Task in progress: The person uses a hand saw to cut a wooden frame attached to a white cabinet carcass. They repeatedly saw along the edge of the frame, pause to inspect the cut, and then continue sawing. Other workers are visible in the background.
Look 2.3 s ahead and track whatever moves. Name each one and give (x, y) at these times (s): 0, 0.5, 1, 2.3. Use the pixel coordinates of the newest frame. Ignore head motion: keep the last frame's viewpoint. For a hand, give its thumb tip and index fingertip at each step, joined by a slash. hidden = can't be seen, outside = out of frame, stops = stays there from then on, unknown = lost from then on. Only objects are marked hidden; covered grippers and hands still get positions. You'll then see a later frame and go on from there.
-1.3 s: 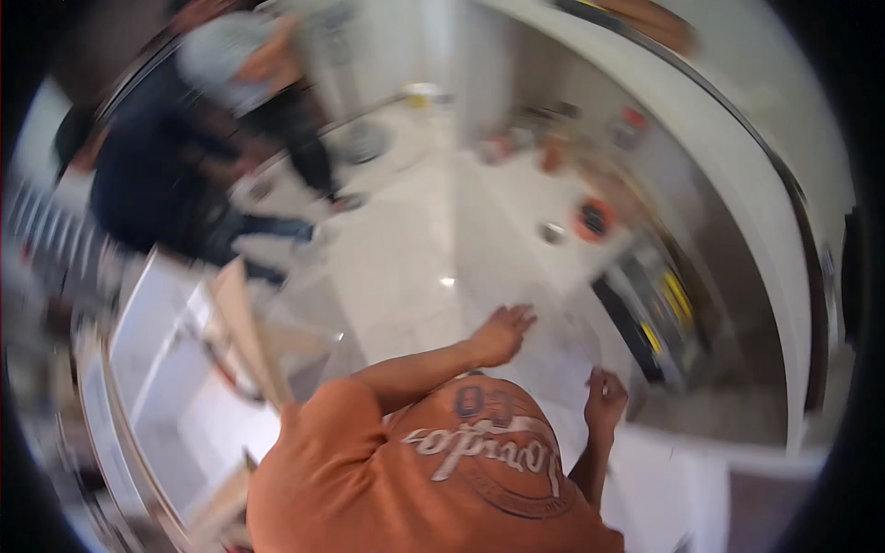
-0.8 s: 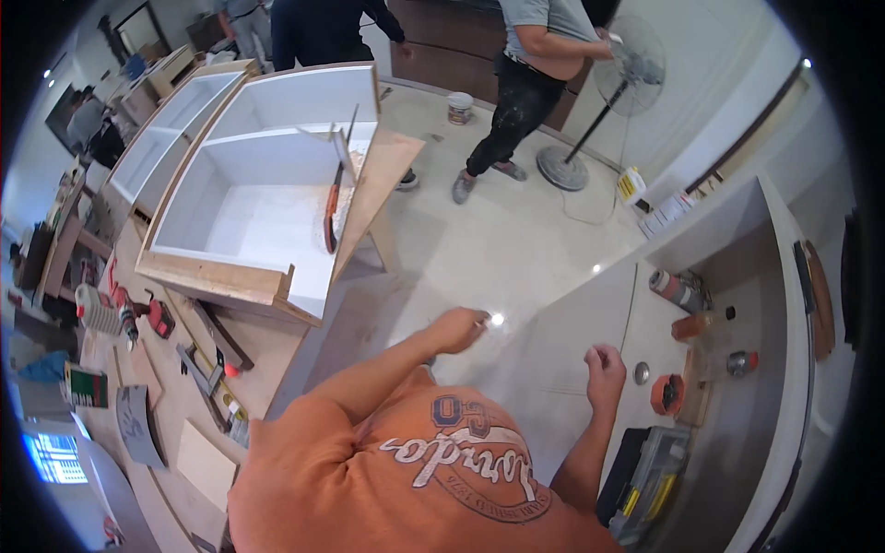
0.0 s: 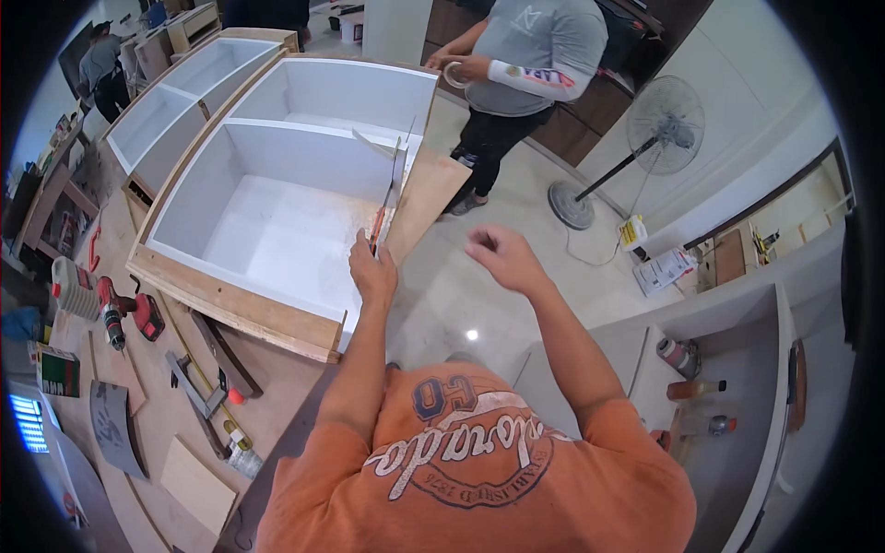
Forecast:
hand saw with orange-red handle: (384, 205) (386, 195) (386, 196) (395, 177)
left hand: (385, 247)/(363, 230) (381, 231)/(374, 211) (378, 236)/(376, 212) (392, 211)/(380, 208)
right hand: (469, 249)/(472, 237) (389, 175)/(402, 165) (389, 178)/(404, 176) (389, 177)/(394, 169)

